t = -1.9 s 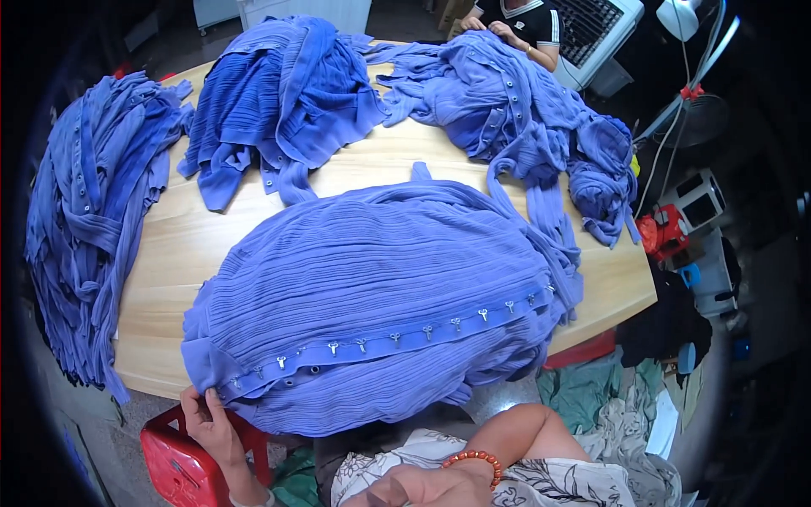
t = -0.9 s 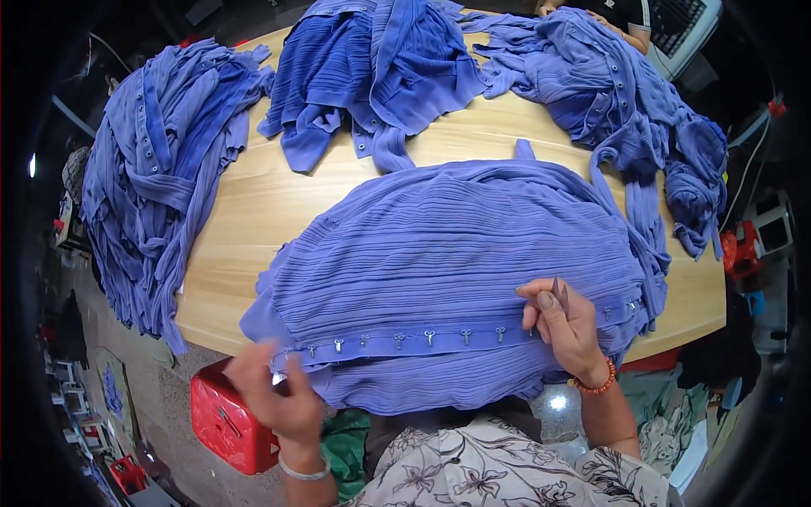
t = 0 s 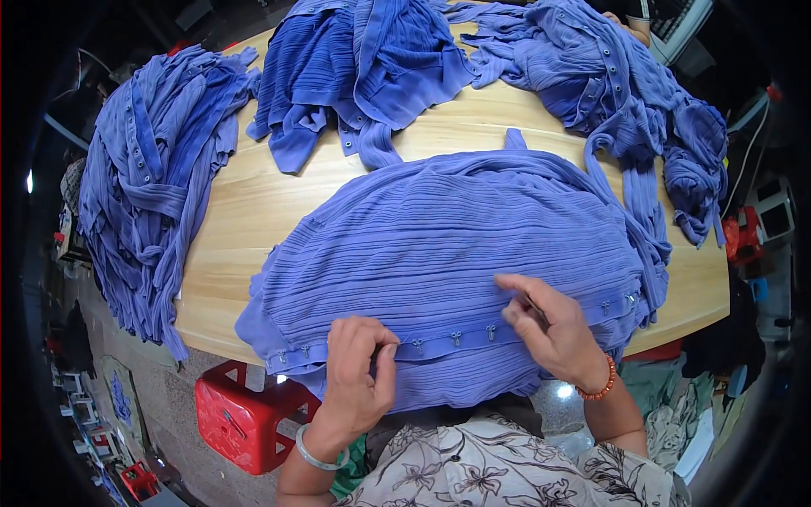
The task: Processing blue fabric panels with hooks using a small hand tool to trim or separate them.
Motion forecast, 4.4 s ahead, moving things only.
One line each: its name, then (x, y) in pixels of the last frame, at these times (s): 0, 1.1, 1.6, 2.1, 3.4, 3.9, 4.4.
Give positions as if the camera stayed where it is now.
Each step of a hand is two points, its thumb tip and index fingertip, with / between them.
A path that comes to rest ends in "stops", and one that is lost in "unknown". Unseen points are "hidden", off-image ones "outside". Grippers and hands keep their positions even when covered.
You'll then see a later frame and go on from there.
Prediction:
small metal thread snips: (532, 311) (421, 354) (438, 328) (398, 355) (479, 310) stops
left hand: (388, 350)/(391, 342) (390, 355)/(392, 348) (386, 362)/(389, 357) (374, 356)/(373, 354) (397, 342)/(394, 339) (298, 361)/(294, 360) (383, 342)/(391, 323)
right hand: (508, 315)/(502, 280) (435, 370)/(424, 333) (442, 349)/(436, 308) (415, 371)/(399, 333) (479, 323)/(476, 287) stops

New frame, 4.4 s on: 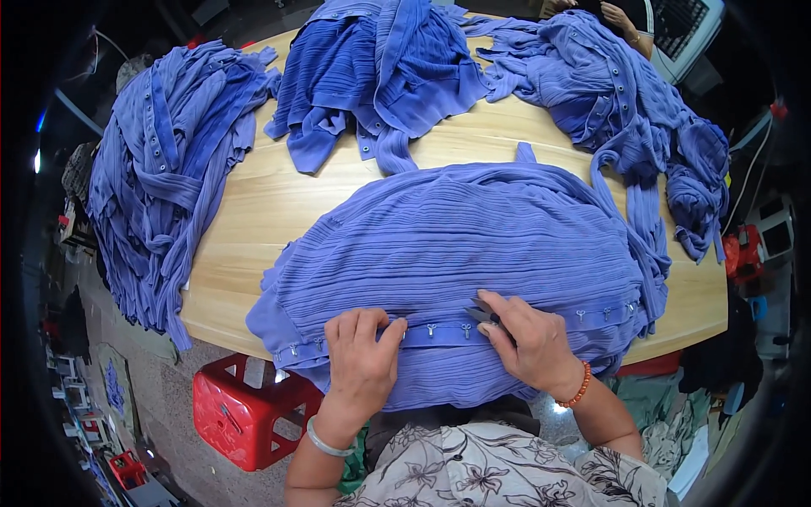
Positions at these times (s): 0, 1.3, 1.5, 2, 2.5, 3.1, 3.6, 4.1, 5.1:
small metal thread snips: (485, 316) (486, 317) (482, 316) (484, 320) (486, 318) (485, 318) (486, 317) (455, 333) (463, 343)
left hand: (392, 340)/(401, 322) (367, 344)/(371, 336) (339, 343)/(339, 334) (391, 337)/(396, 326) (357, 372)/(358, 368) (398, 336)/(399, 323) (385, 357)/(384, 350) (382, 360)/(382, 350) (338, 371)/(321, 359)
right hand: (485, 328)/(483, 293) (484, 331)/(482, 294) (484, 331)/(481, 294) (484, 332)/(482, 297) (486, 331)/(483, 296) (489, 331)/(483, 296) (488, 331)/(482, 295) (463, 348)/(449, 311) (460, 355)/(458, 320)

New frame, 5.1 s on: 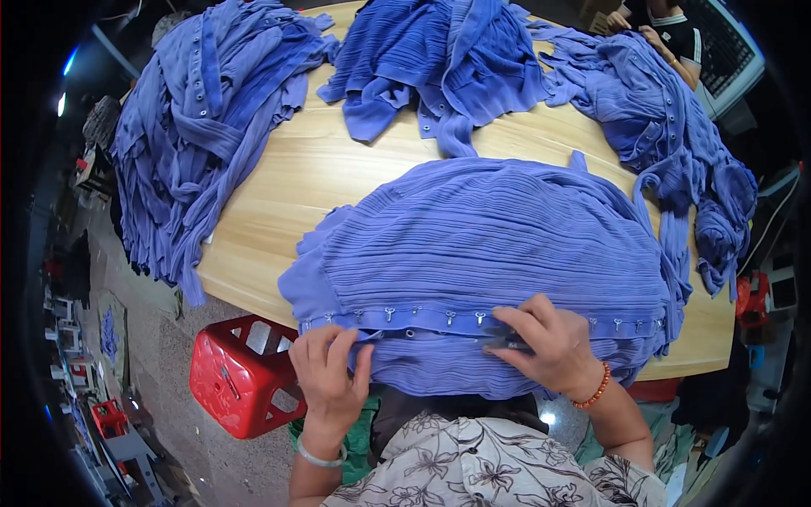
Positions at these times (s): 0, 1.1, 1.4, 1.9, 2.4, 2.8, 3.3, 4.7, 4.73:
small metal thread snips: (501, 336) hidden hidden (531, 376) (503, 351) (513, 340) (474, 352) stops
left hand: (365, 350)/(351, 336) (433, 380)/(433, 345) (464, 363)/(471, 343) (464, 345)/(470, 339) (464, 354)/(472, 351) (460, 370)/(471, 364) (447, 360)/(444, 359) (453, 369)/(449, 367) (454, 370)/(450, 368)
right hand: (495, 347)/(501, 312) (500, 393)/(489, 380) (514, 396)/(511, 380) (523, 383)/(529, 354) (503, 369)/(511, 334) (512, 357)/(521, 326) (482, 370)/(484, 337) stops

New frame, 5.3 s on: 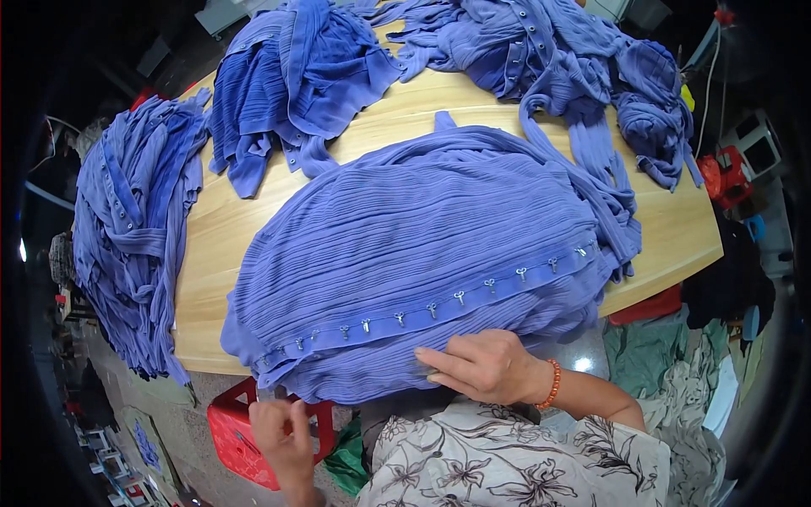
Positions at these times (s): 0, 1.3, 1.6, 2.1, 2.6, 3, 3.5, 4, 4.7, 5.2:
small metal thread snips: (426, 369) (455, 366) (460, 364) (468, 351) (472, 350) (473, 348) (476, 348) (475, 339) (451, 312) (449, 331)
left hand: (306, 404)/(298, 416) (437, 315)/(431, 297) (427, 317)/(428, 310) (422, 320)/(418, 313) (428, 311)/(432, 303) (426, 317)/(428, 304) (431, 310)/(436, 298) (420, 327)/(419, 323) (429, 334)/(431, 328) (408, 341)/(407, 337)
right hand: (438, 378)/(425, 350) (463, 377)/(452, 350) (468, 375)/(457, 347) (471, 365)/(463, 333) (475, 364)/(469, 330) (475, 361)/(470, 327) (480, 360)/(475, 328) (477, 354)/(474, 319) (466, 328)/(461, 293) (465, 342)/(458, 306)

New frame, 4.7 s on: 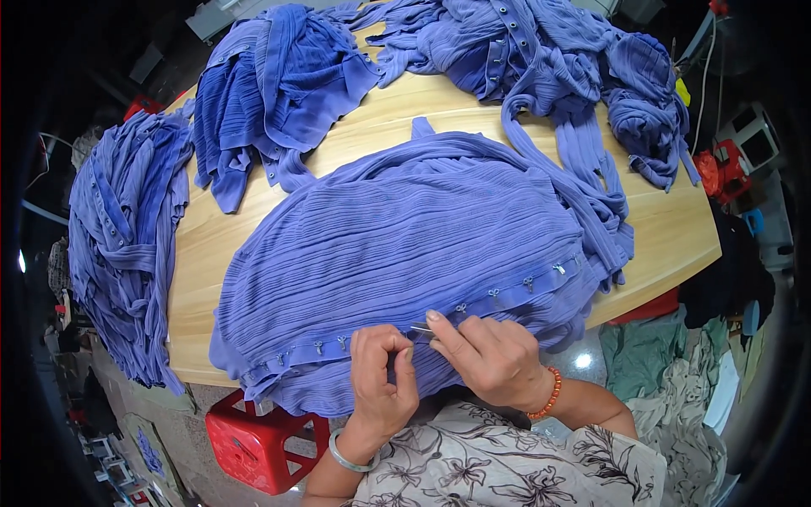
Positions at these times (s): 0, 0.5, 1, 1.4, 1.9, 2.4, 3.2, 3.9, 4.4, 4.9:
small metal thread snips: (424, 330) (422, 349) (470, 336) (405, 346) (446, 316) (501, 276) (501, 282) (454, 334) (532, 283) (536, 289)
left hand: (405, 351)/(405, 346) (383, 358)/(381, 354) (388, 356)/(385, 352) (383, 349)/(382, 346) (458, 413)/(453, 409) (440, 331)/(433, 316) (429, 337)/(427, 333) (442, 352)/(444, 345) (514, 411)/(505, 405) (368, 341)/(371, 327)
right hand: (441, 345)/(433, 311) (441, 359)/(429, 325) (474, 353)/(466, 315) (421, 364)/(407, 328) (456, 326)/(451, 291) (505, 291)/(509, 255) (502, 300)/(506, 263) (467, 346)/(461, 312) (527, 302)/(538, 262) (530, 308)/(541, 270)

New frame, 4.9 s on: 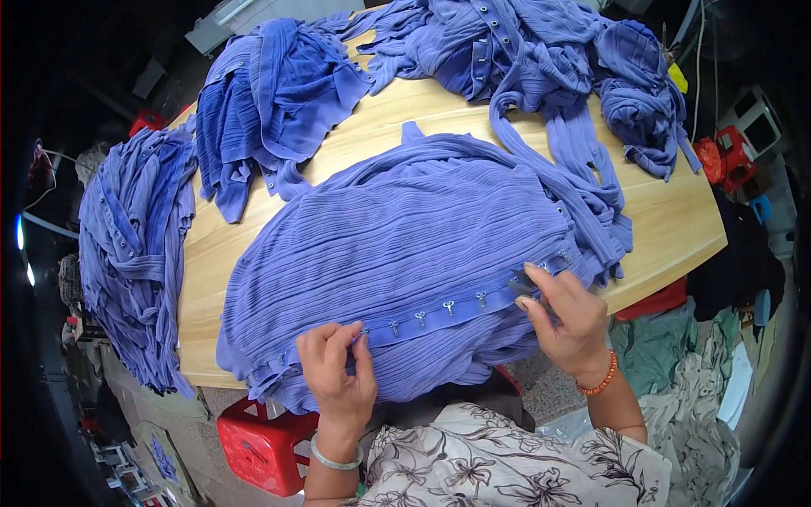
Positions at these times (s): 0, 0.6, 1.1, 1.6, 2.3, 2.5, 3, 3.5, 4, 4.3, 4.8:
small metal thread snips: (526, 285) (535, 281) (497, 301) (449, 334) (450, 323) (447, 324) (435, 327) (436, 331) (443, 325) (456, 329) (447, 328)
left hand: (362, 340)/(362, 326) (405, 316)/(405, 306) (392, 333)/(392, 326) (375, 345)/(371, 339) (391, 323)/(393, 312) (387, 326)/(388, 317) (376, 343)/(370, 338) (401, 337)/(392, 326) (391, 379)/(411, 341) (380, 350)/(406, 329) (380, 337)/(412, 332)
right hand: (521, 304)/(529, 266) (532, 288)/(532, 258) (493, 312)/(490, 280) (455, 348)/(447, 317) (457, 341)/(450, 306) (454, 342)/(447, 306) (444, 343)/(434, 309) (447, 347)/(438, 313) (455, 341)/(447, 307) (463, 342)/(453, 307) (456, 344)/(447, 307)

